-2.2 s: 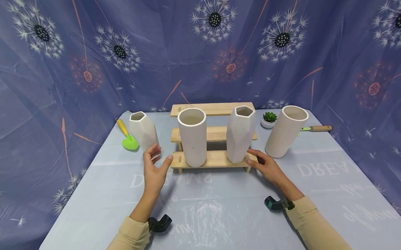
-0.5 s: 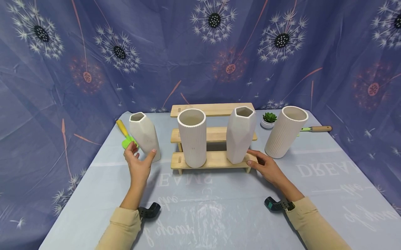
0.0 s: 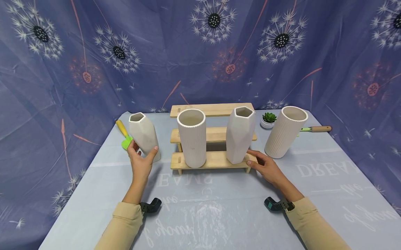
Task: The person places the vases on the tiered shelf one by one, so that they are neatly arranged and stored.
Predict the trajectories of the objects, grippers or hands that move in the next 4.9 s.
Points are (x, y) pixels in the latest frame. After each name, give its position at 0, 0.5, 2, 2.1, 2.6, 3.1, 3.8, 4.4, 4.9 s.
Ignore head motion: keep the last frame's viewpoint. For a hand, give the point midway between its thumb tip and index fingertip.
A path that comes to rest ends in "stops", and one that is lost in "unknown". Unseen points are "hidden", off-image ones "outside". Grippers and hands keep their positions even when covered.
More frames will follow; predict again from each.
white faceted vase: (145, 136) (145, 136) (145, 136) (144, 136) (142, 137) (139, 130) (138, 114) (142, 99) (153, 88)
left hand: (143, 143) (145, 142) (147, 141) (146, 141) (144, 141) (143, 135) (142, 118) (148, 103) (158, 93)

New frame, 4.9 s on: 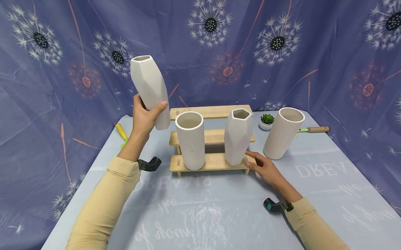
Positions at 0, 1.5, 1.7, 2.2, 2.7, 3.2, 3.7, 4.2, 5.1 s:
white faceted vase: (151, 91) (181, 78) (182, 79) (185, 81) stops
left hand: (157, 96) (184, 85) (186, 86) (188, 88) unknown

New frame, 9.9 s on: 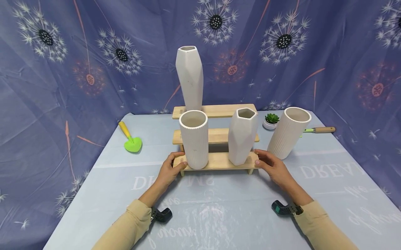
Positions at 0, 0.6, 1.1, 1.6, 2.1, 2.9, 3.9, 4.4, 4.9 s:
right hand: (257, 157) (270, 158) (283, 156) (293, 155) (294, 150) (290, 145) (285, 142) (285, 143) (289, 137)

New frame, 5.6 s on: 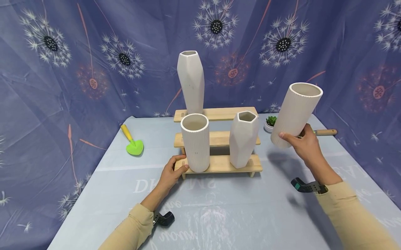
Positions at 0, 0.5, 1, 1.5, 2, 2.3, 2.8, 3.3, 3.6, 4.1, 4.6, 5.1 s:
white ribbed cylindrical vase: (296, 115) (292, 105) (290, 94) (282, 85) (271, 81) (265, 80) (254, 80) (246, 82) (242, 83) (240, 85) stops
right hand: (292, 127) (288, 117) (284, 104) (277, 97) (267, 93) (261, 91) (251, 91) (242, 93) (239, 94) stops

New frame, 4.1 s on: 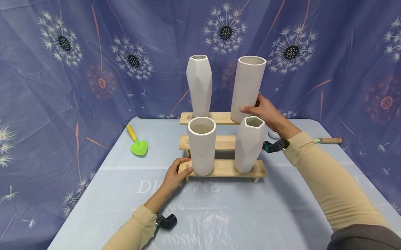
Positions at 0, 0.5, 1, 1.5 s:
right hand: (244, 100) (244, 100) (245, 102) (254, 103)

